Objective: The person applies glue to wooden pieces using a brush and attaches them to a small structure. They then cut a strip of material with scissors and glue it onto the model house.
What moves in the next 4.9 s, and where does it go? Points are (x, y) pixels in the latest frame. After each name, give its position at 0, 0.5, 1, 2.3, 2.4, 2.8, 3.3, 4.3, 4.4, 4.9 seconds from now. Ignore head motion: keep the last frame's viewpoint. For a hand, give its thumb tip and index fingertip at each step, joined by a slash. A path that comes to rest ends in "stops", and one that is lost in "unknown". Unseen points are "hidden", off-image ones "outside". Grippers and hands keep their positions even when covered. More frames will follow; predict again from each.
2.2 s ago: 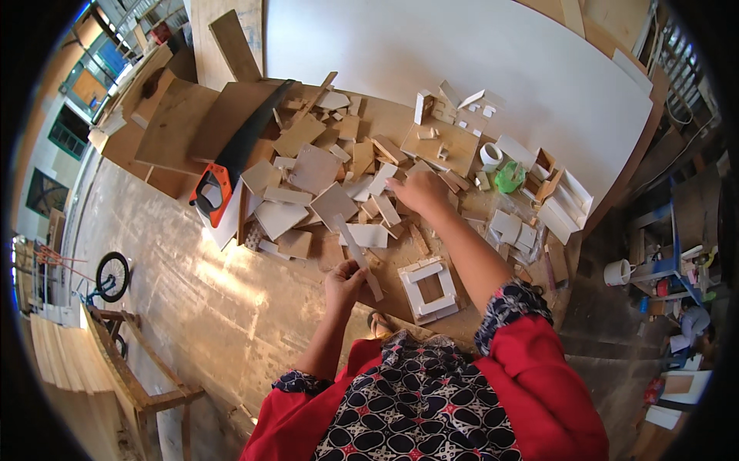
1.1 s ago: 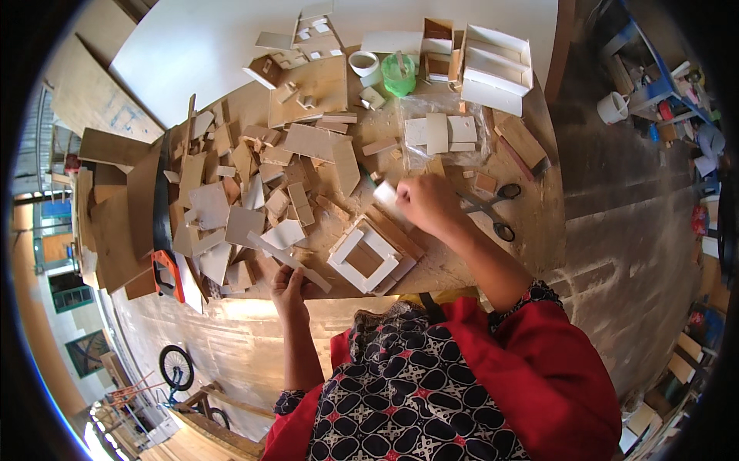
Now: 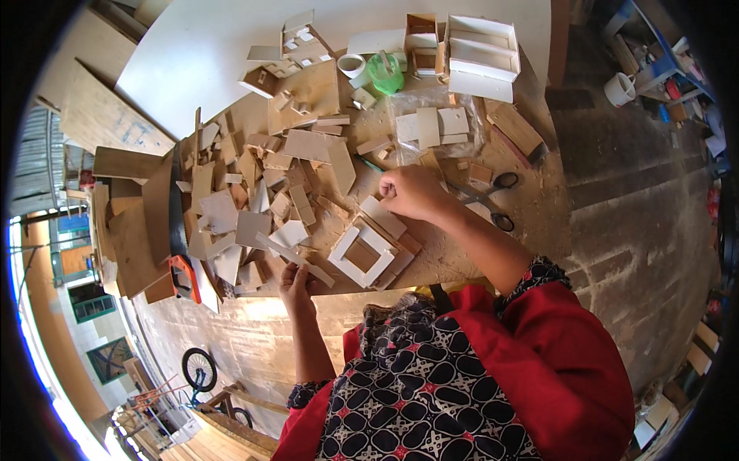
long thin white wood strip: (294, 258) (296, 257) (293, 257) (413, 246) (424, 246) (437, 250) (454, 242) (455, 229) stops
white rectangular wood piece: (382, 217) (385, 214) (385, 165) (391, 178) stops
black-handled scissors: (487, 197) (487, 197) (487, 197) (487, 197) (487, 197) (487, 197) (493, 212) (491, 237) stops
left hand: (301, 265)/(299, 260) (302, 264)/(300, 259) (303, 263)/(303, 259) (417, 263)/(417, 254) (425, 253)/(424, 243) (435, 248)/(439, 247) (463, 254)/(466, 253) (455, 244)/(457, 236) (461, 246)/(462, 236) (460, 239)/(465, 235)
right hand: (387, 203)/(386, 194) (387, 200)/(381, 190) (380, 183)/(378, 175) (421, 255)/(419, 245) (432, 248)/(431, 241) (502, 226)/(495, 191) (509, 221)/(501, 194) (510, 255)/(491, 229) (509, 255)/(493, 230) (506, 253)/(492, 235)

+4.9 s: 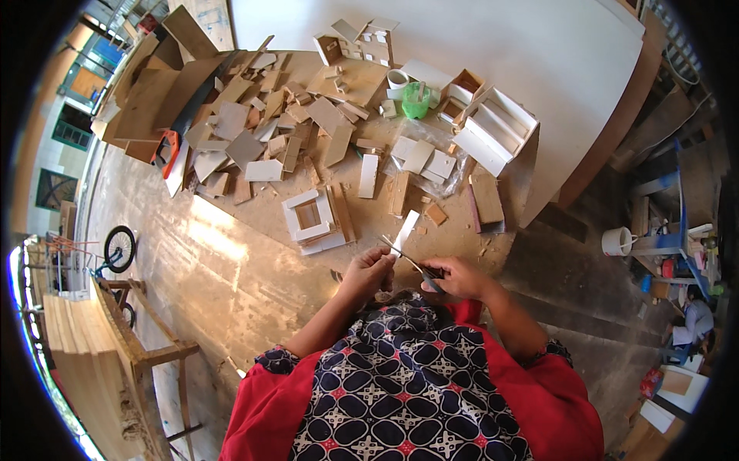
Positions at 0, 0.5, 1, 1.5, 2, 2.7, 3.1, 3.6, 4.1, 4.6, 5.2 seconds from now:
long thin white wood strip: (397, 248) (398, 252) (401, 253) (395, 259) (396, 187) (388, 170) stops
black-handled scissors: (416, 265) (416, 269) (421, 268) (425, 263) (450, 234) (441, 238) stops
short white wood strip: hidden hidden hidden (404, 226) (404, 226) (404, 231) (407, 228) (359, 194) (358, 193) (353, 200) (366, 216)
wooden glue brush: (420, 91) (420, 91) (420, 91) (420, 91) (420, 91) (420, 91) (419, 92) (435, 99) (385, 208) (381, 233) (400, 221)
left hand: (391, 255)/(398, 256) (393, 259)/(398, 260) (396, 257)/(400, 260) (393, 258)/(399, 260) (385, 181)/(376, 156) (401, 247)/(411, 209) (401, 247)/(410, 210) (335, 211)/(375, 175) (333, 214)/(378, 166) (328, 225)/(368, 169) (343, 254)/(380, 176)
right hand: (422, 288)/(420, 270) (419, 288)/(417, 275) (422, 287)/(416, 274) (429, 283)/(427, 268) (446, 254)/(454, 249) (438, 102)/(441, 90) (419, 92)/(422, 86) (453, 105)/(457, 100) (406, 229)/(412, 223) (405, 256)/(409, 249) (434, 215)/(430, 213)

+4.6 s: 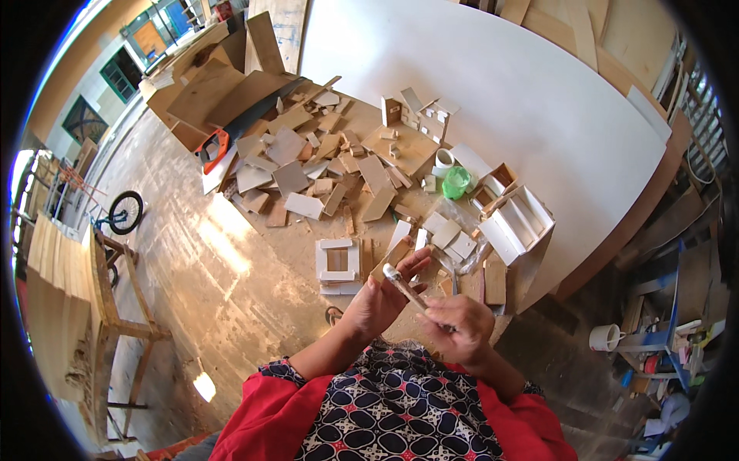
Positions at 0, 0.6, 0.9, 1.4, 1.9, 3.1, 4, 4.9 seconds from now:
short white wood strip: (391, 260) (400, 278) (398, 278) (398, 275) (397, 276) (401, 275) (402, 274) (398, 269)
wooden glue brush: (412, 295) (428, 288) (433, 283) (424, 291) (438, 277) (417, 302) (425, 298) (408, 300)
left hand: (371, 277)/(408, 237) (379, 304)/(417, 246) (379, 306)/(415, 244) (375, 302)/(416, 243) (374, 299)/(418, 245) (381, 299)/(420, 246) (381, 300)/(418, 244) (380, 287)/(414, 243)
right hand: (423, 318)/(431, 312) (455, 290)/(452, 287) (456, 293)/(460, 288) (439, 313)/(447, 305) (450, 294)/(459, 291) (434, 322)/(441, 315) (452, 299)/(441, 297) (428, 314)/(427, 303)

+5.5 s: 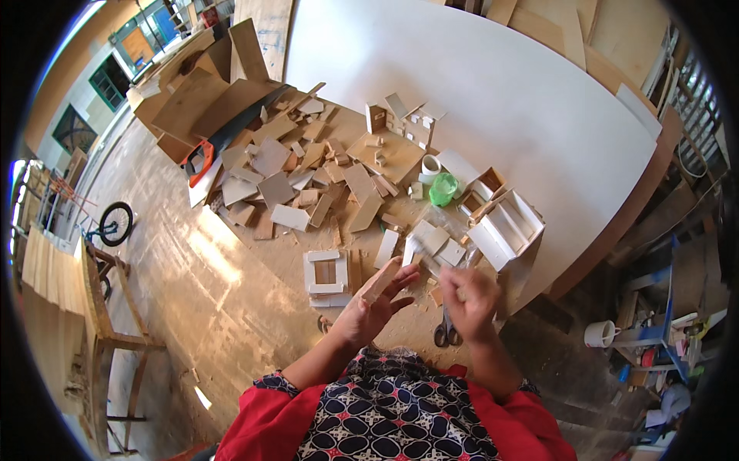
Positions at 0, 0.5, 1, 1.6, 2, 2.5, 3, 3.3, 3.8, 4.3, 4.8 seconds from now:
short white wood strip: (380, 281) (363, 272) (369, 264) (367, 266) (355, 266) stops
wooden glue brush: (430, 262) (450, 180) (451, 191) stops
left hand: (362, 303)/(402, 259) (347, 284)/(382, 257) (350, 274)/(393, 258) (370, 334)/(379, 319) (304, 321)/(306, 307) (293, 315)/(296, 303) (306, 316)/(301, 298) (310, 316)/(305, 298) stops
right hand: (448, 275)/(450, 268) (446, 180)/(448, 175) (393, 266)/(392, 258) (373, 272)/(376, 276) (364, 268)/(366, 271) (366, 266)/(364, 254) (366, 270)/(358, 252) (365, 270)/(358, 256) (367, 270)/(359, 257) (366, 268)/(361, 261) (366, 273)/(362, 264)

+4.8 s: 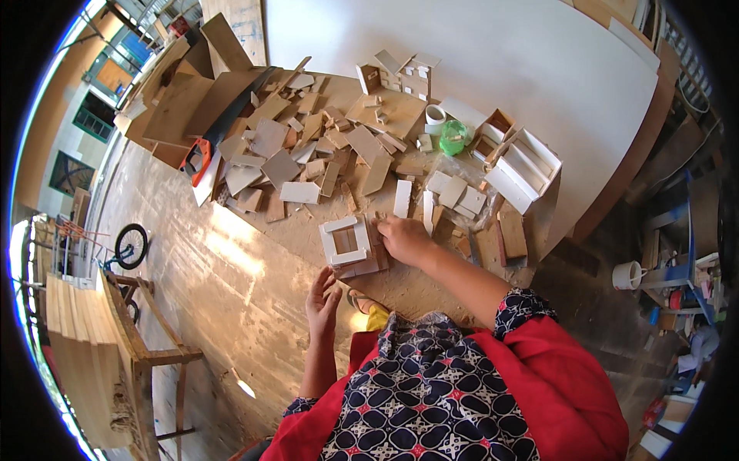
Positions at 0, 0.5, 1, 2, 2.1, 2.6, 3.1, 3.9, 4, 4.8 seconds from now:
long thin white wood strip: (428, 212) (428, 212) (428, 212) (425, 210) (414, 236) (431, 277) (414, 273) (392, 263) (393, 262) (394, 274)
black-handled scissors: (475, 251) (475, 251) (475, 251) (475, 251) (475, 251) (475, 251) (475, 251) (475, 265) (476, 266) (477, 278)
left hand: (338, 289)/(326, 268) (339, 290)/(326, 269) (337, 287)/(326, 268) (361, 296)/(354, 275) (375, 287)/(365, 262) (400, 271)/(400, 261) (402, 276)/(407, 259) (403, 273)/(405, 271) (403, 271)/(406, 271) (404, 283)/(407, 286)
right hand: (387, 236)/(381, 228) (378, 234)/(384, 232) (384, 234)/(374, 217) (431, 221)/(427, 219) (427, 231)/(422, 228) (424, 269)/(420, 260) (425, 268)/(417, 263) (466, 291)/(478, 280) (469, 293)/(479, 280) (483, 305)/(482, 288)

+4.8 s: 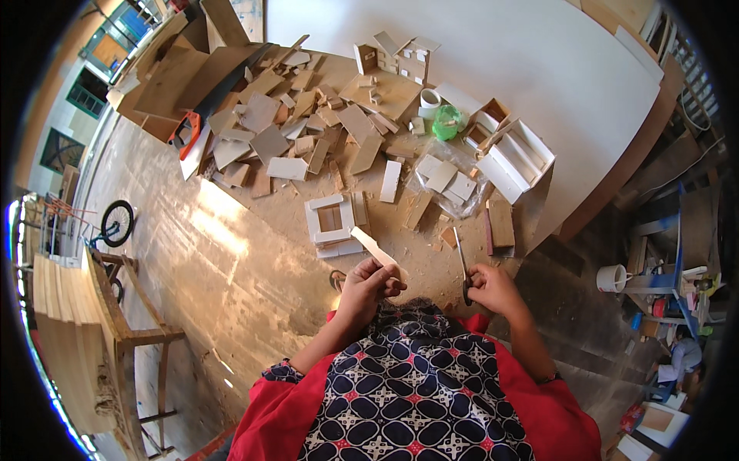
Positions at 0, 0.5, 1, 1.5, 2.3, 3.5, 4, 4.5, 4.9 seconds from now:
long thin white wood strip: (379, 254) (372, 247) (377, 245) (380, 242) (381, 246) (393, 250) (402, 259) stops
black-handled scissors: (463, 266) (424, 288) (423, 285) (424, 281) (425, 282) (432, 281) (436, 280) (431, 274) (432, 276)
left hand: (388, 265)/(391, 268) (384, 259)/(387, 260) (388, 261)/(391, 262) (394, 260)/(398, 261) (387, 255)/(393, 254) (395, 260)/(398, 266) (401, 266)/(404, 273) (400, 258)/(403, 266) (406, 262)/(407, 270)
right hand: (467, 293)/(467, 276) (435, 327)/(435, 297) (431, 319)/(429, 294) (430, 316)/(429, 293) (430, 317)/(430, 292) (428, 316)/(432, 287) (439, 313)/(433, 294) (425, 308)/(430, 283) (421, 308)/(430, 281)

